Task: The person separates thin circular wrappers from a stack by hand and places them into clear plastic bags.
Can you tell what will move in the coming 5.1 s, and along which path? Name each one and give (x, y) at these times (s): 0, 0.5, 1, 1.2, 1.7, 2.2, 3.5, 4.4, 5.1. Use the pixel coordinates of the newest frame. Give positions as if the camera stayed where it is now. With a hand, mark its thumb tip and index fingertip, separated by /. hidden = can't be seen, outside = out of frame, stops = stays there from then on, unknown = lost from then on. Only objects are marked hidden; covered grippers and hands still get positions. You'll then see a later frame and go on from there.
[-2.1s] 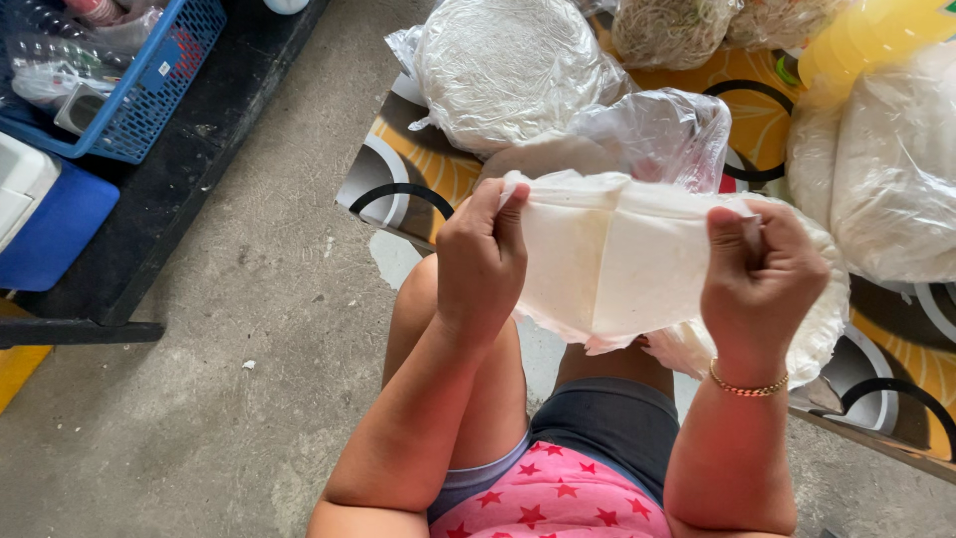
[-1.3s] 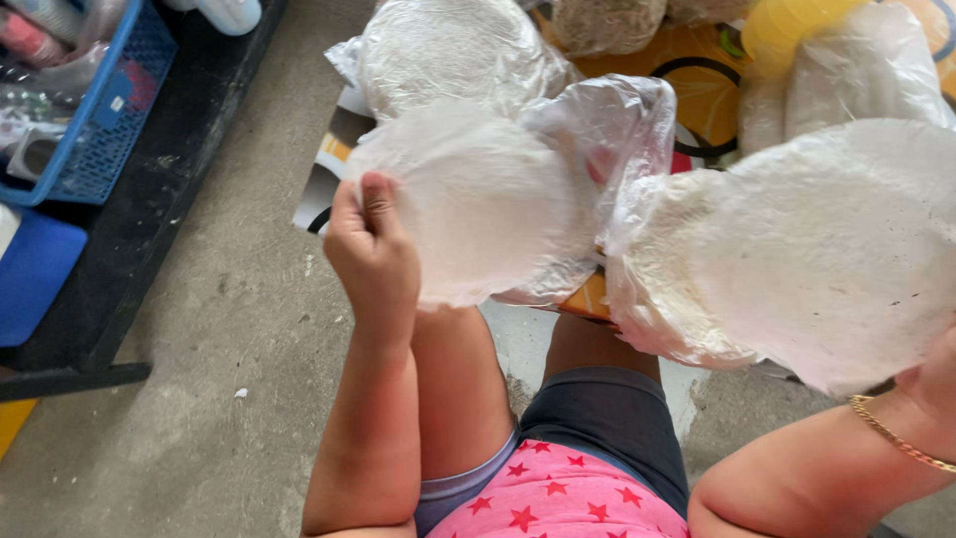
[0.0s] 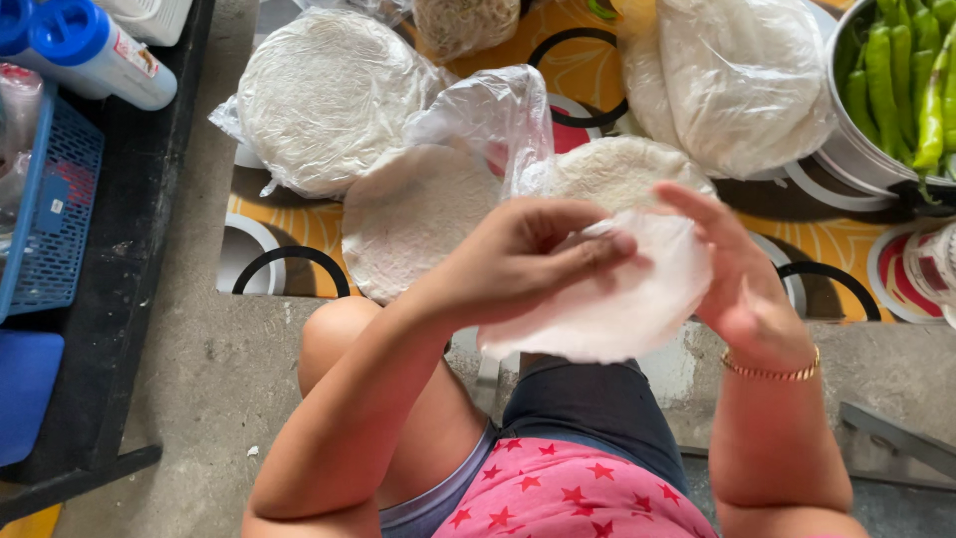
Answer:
thin round white wrapper: (612, 296) (637, 218) (643, 227) stops
thin round white wrapper: (418, 217) (418, 217) (418, 217) (418, 217) (431, 253) (456, 239) (454, 234) (450, 218) (451, 223)
left hand: (620, 246)/(637, 247) (582, 280)/(615, 267) (539, 355)/(531, 317) (473, 325)/(469, 306) (406, 315)/(412, 300) (462, 329)/(451, 300) (461, 321)/(456, 302) (443, 306)/(434, 294) (427, 286)/(418, 268)
right hand: (705, 291)/(683, 203) (704, 255)/(700, 247) (687, 257)/(662, 245) (534, 294)/(513, 281) (488, 317)/(471, 312) (469, 304)/(470, 282) (475, 302)/(472, 273) (461, 297)/(447, 266) (465, 295)/(455, 278)

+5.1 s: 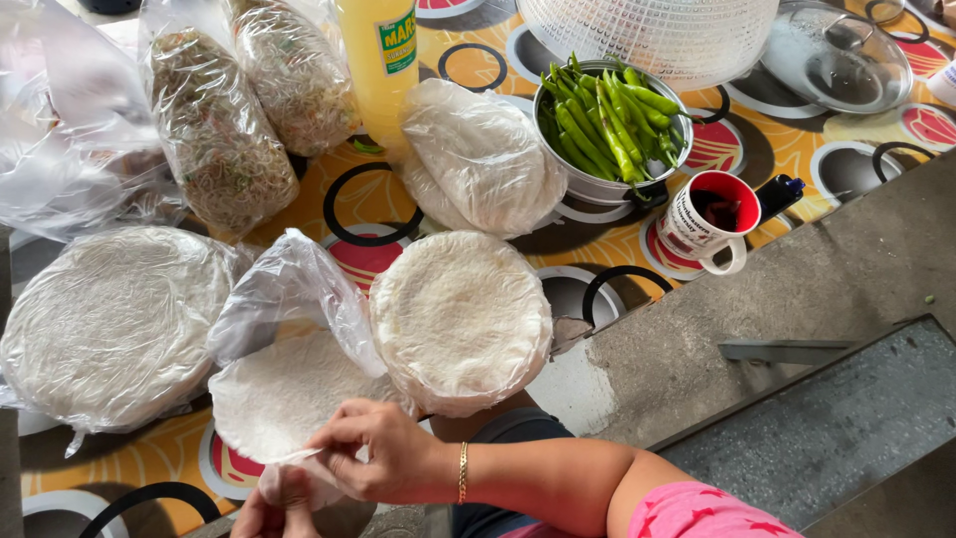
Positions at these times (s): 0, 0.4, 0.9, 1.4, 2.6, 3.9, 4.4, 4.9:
thin round white wrapper: (291, 396) (306, 412) (297, 433) (301, 453) (312, 451) (265, 468) (272, 444) (351, 389)
thin round white wrapper: hidden hidden hidden hidden (313, 457) (274, 473) (279, 461) (228, 454)
left hand: (294, 470)/(278, 457) (303, 475)/(292, 455) (242, 457)/(236, 416) (239, 447)/(236, 428) (262, 432)/(268, 417) (266, 445)/(238, 426) (212, 451)/(220, 437) (84, 490)/(119, 466)
right hand: (326, 460)/(310, 449) (327, 457)/(316, 440) (299, 428)/(286, 417) (275, 408)/(262, 399) (308, 383)/(297, 372) (299, 399)/(297, 392) (321, 378)/(320, 365) (398, 307)/(402, 311)

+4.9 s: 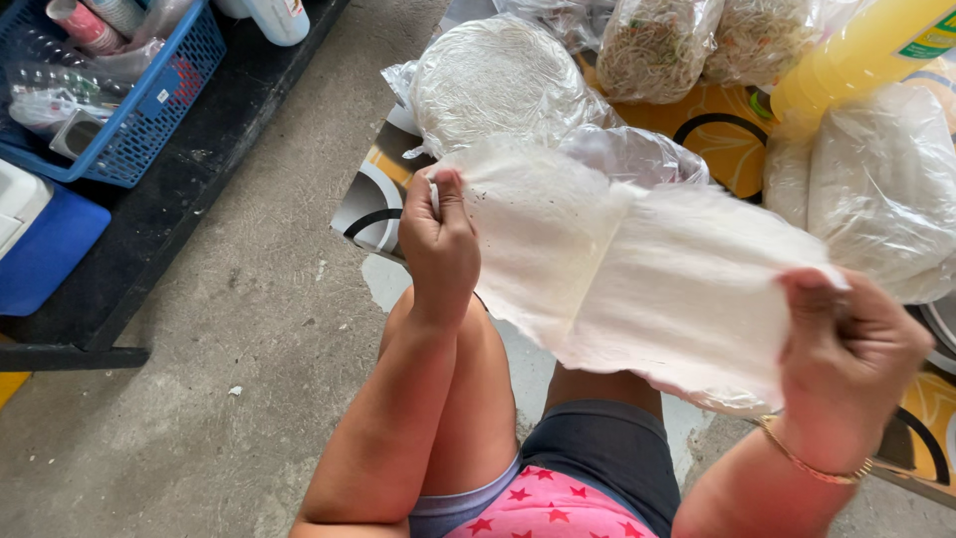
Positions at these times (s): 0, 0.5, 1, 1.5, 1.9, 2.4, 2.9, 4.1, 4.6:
thin round white wrapper: (695, 291) (868, 330) (741, 307) (854, 276) (854, 276) hidden hidden hidden hidden
thin round white wrapper: (526, 239) (470, 239) (511, 249) (797, 361) (939, 267) (750, 298) (755, 300) hidden hidden
stack of round white wrappers: (724, 392) (724, 392) (724, 392) (724, 392) (724, 392) (724, 392) (724, 392) (773, 305) (773, 276)
left hand: (445, 173)/(464, 178) (430, 167)/(453, 157) (485, 172)/(502, 164) (782, 343)/(811, 332) (827, 256)/(852, 233) (668, 349)/(694, 341) (697, 327)/(670, 317) (692, 280)/(665, 268) (729, 312)/(694, 265)
right hand: (799, 268)/(787, 273) (941, 277)/(901, 266) (809, 338)/(828, 314) (812, 400)/(861, 296) (931, 319)/(951, 310) (790, 372)/(778, 346) (828, 355)/(818, 331) (769, 325)/(765, 298) (713, 281)/(729, 289)

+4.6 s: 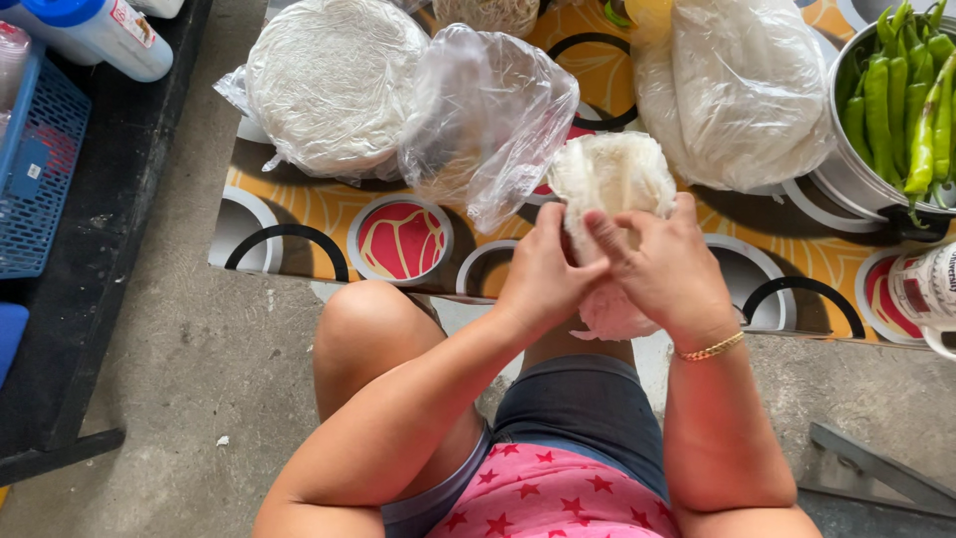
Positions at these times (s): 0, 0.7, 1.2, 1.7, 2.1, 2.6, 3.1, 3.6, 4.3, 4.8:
stack of round white wrappers: (612, 217) (616, 217) (658, 222) (765, 231) (579, 203) (596, 206) (698, 188) (640, 212) (556, 220) (552, 217)
clear plastic bag: (487, 123) (475, 136) (472, 81) (559, 92) (550, 141) (596, 211) (699, 191) (646, 221) (570, 230) (565, 223)
left hand: (615, 253)/(577, 214) (576, 244)/(577, 208) (480, 154)/(467, 148) (517, 197)/(577, 157) (521, 219)/(531, 132) (602, 301)/(647, 298) (611, 264)/(615, 244) (538, 189)/(544, 192) (486, 165)/(497, 174) (476, 159)/(479, 162)
right hand: (592, 227)/(621, 226) (591, 233)/(635, 214) (643, 236)/(649, 221) (747, 290)/(796, 234) (578, 252)/(601, 216) (569, 246)/(589, 209) (664, 210)/(677, 185) (612, 237)/(631, 200) (555, 253)/(568, 221) (549, 250)/(576, 231)

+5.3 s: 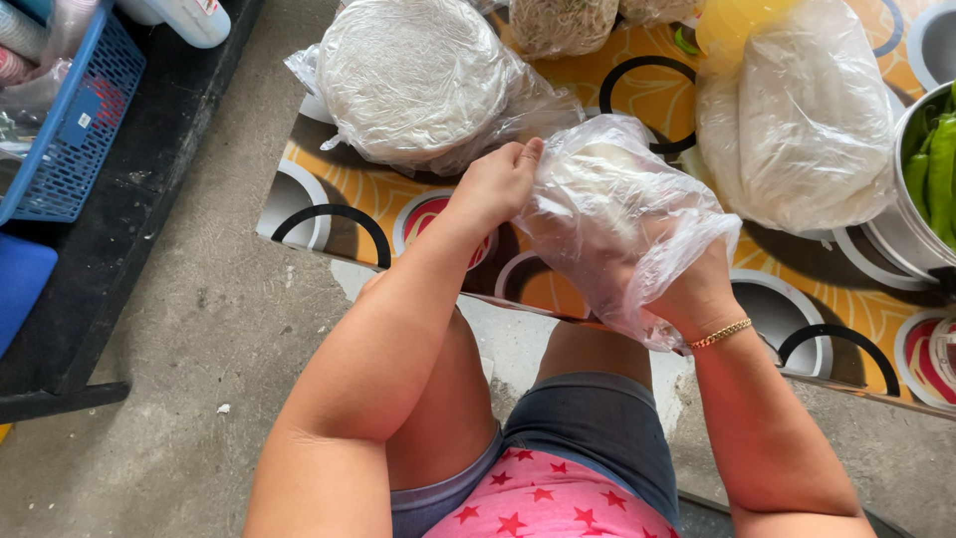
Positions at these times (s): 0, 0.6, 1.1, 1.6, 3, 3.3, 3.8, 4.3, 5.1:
stack of round white wrappers: (605, 221) (606, 230) (611, 240) (634, 235) (634, 235) (633, 232) (642, 230) (641, 208) (627, 142)
clear plastic bag: (620, 227) (612, 234) (619, 239) (635, 235) (645, 246) (640, 234) (648, 231) (646, 208) (628, 138)
left hand: (538, 142)/(528, 162) (533, 137)/(526, 183) (557, 181)/(529, 176) (564, 196)/(610, 161) (581, 342)/(587, 330) (572, 282)/(564, 277) (589, 339)/(615, 278) (598, 257)/(601, 245) (560, 112)/(542, 99)
right hand: (604, 254)/(622, 231) (566, 307)/(559, 258) (611, 232)/(627, 186) (683, 330)/(702, 303) (714, 335)/(707, 329) (699, 274)/(717, 278) (686, 329)/(690, 284) (668, 294)/(688, 260) (664, 80)/(685, 76)

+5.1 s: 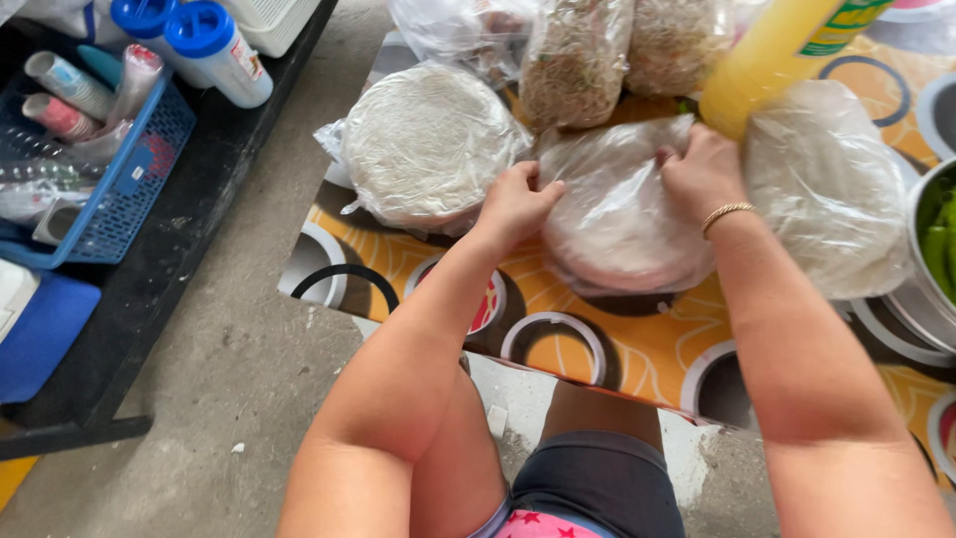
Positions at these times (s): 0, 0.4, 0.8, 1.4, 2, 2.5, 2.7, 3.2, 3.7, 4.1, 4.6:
stack of round white wrappers: (627, 209) (624, 198) (645, 202) stops
clear plastic bag: (627, 206) (624, 194) (646, 200) stops
plastic-wrapped round pack of wrappers: (429, 142) (437, 142) (481, 218) (499, 267) (470, 318) (467, 323) (470, 316) (472, 314) (474, 315) (470, 316) (476, 327)
left hand: (560, 182)/(544, 167) (472, 230)/(471, 155) (540, 273)/(537, 246) (492, 327)/(507, 316) (475, 382)/(454, 369) (452, 414)/(449, 400) (455, 412)/(451, 394) (458, 414)/(450, 401) (452, 410)/(445, 402) (447, 401)/(447, 381) (435, 371)/(432, 346)
right hand: (664, 150)/(686, 146) (636, 150)/(651, 123) (542, 320)/(550, 281) (518, 357)/(513, 351) (516, 392)/(505, 385) (479, 406)/(475, 395) (470, 408)/(472, 396) (484, 408)/(485, 402) (486, 407)/(485, 400) (491, 409)/(484, 389) (544, 367)/(532, 358)

